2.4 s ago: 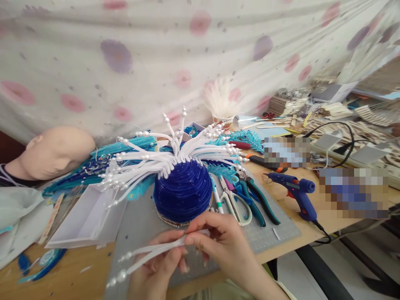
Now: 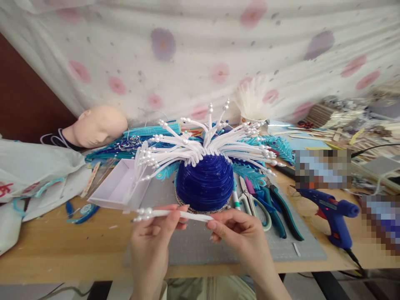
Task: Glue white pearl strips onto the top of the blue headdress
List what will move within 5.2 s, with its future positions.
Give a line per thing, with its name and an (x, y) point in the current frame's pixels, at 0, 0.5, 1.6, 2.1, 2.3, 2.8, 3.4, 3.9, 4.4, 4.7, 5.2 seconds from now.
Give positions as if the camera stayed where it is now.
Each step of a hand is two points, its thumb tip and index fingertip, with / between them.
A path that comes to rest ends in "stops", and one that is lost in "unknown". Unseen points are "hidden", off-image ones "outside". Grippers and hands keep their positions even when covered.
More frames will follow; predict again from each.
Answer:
white pipe-cleaner strip with pearl tips: (173, 214) (171, 218) (207, 235) (209, 232) (204, 231) (201, 231) (200, 226) (191, 227) (175, 233) (178, 252) (198, 268)
left hand: (177, 206)/(173, 207) (189, 209)/(184, 209) (198, 243)/(197, 256) (206, 235)/(210, 245) (197, 227)/(198, 246) (190, 228)/(193, 241) (185, 224)/(186, 226) (187, 228)/(183, 218) (202, 224)/(205, 226) (204, 233)/(211, 231) (210, 243)/(217, 239)
right hand: (206, 223)/(208, 222) (206, 220)/(210, 219) (225, 215)/(224, 220) (233, 209)/(231, 216) (235, 214)/(234, 220) (231, 230)/(236, 227) (236, 224)/(239, 227) (225, 229)/(230, 230) (206, 232)/(209, 227) (209, 222)/(205, 225) (214, 225)/(210, 225)

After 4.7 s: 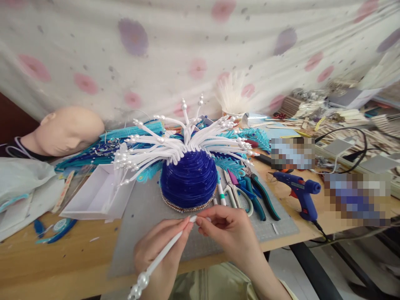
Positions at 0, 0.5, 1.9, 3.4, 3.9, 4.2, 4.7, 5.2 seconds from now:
white pipe-cleaner strip with pearl tips: (164, 253) (183, 264) (166, 261) (150, 242) (153, 219) (162, 217) (159, 218) (159, 219)
blue hot glue gun: (299, 188) (299, 188) (299, 188) (299, 187) (289, 207) (275, 236) (252, 228) (254, 238)
left hand: (190, 229)/(195, 225) (195, 237)/(200, 232) (187, 228)/(192, 227) (173, 225)/(167, 221) (175, 203)/(167, 200) (175, 213)/(167, 215) (178, 215)/(171, 215) (178, 214)/(171, 215)
right hand: (194, 218)/(191, 221) (198, 219)/(195, 221) (193, 222)/(191, 220) (292, 186)/(297, 196) unknown

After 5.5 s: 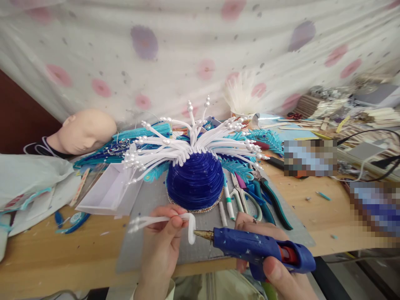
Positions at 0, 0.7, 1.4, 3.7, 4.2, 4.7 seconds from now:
white pipe-cleaner strip with pearl tips: (162, 220) (164, 221) (165, 220) hidden hidden (146, 219)
blue hot glue gun: (261, 249) (262, 243) (263, 258) (305, 191) stops
right hand: (265, 267)/(238, 249) (262, 255)/(241, 227) (271, 284)/(245, 237) (249, 89)/(253, 84) (283, 45)/(283, 54) outside/(383, 188)

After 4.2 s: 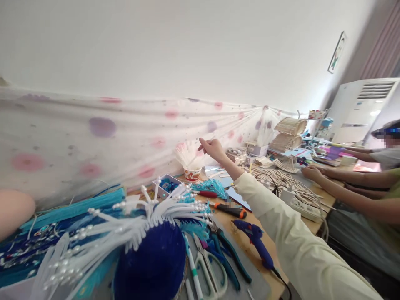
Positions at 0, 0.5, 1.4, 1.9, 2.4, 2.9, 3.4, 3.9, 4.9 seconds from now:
blue hot glue gun: (252, 236) (252, 236) (252, 236) (252, 236) (245, 225) (254, 251) (206, 292) (210, 293) outside
long translucent glue stick: (201, 148) (345, 211) (314, 245) (290, 217) (300, 230) (320, 270) (241, 272) (243, 270) outside
right hand: (201, 139)/(203, 142) (275, 198)/(268, 221) (264, 214)/(262, 234) (252, 204)/(252, 219) (236, 227)/(245, 227) (256, 257)/(247, 276) outside outside/(184, 291) outside

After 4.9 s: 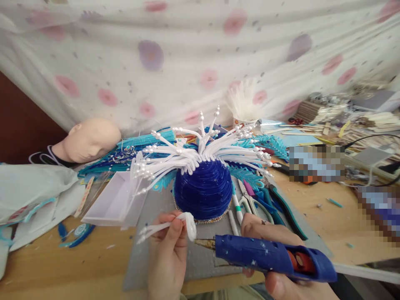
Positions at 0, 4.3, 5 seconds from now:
white pipe-cleaner strip with pearl tips: (166, 225) (160, 166) (159, 163)
blue hot glue gun: (270, 257) (319, 186) (309, 190)
long translucent glue stick: (367, 273) outside outside
left hand: (179, 219)/(169, 218) (178, 165)/(176, 168) (173, 164)/(176, 165)
right hand: (266, 285)/(251, 275) (300, 179)/(303, 194) unknown

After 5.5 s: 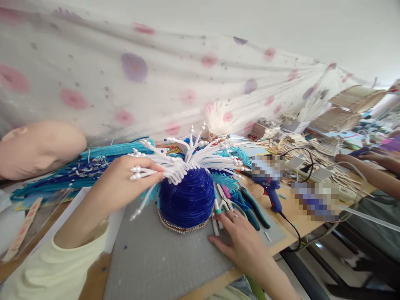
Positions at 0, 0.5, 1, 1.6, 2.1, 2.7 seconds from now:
short grey-white tube: (216, 227) (215, 221) (227, 202) (224, 202) (224, 202) (225, 209)
white tube with green band: (217, 212) (217, 212) (217, 212) (218, 217) (218, 214) (231, 220)
right hand: (214, 234)/(214, 222) (215, 226)/(221, 232) (232, 207)/(238, 214) (221, 211)/(226, 215) (224, 226)/(226, 232) (238, 199)/(240, 203)

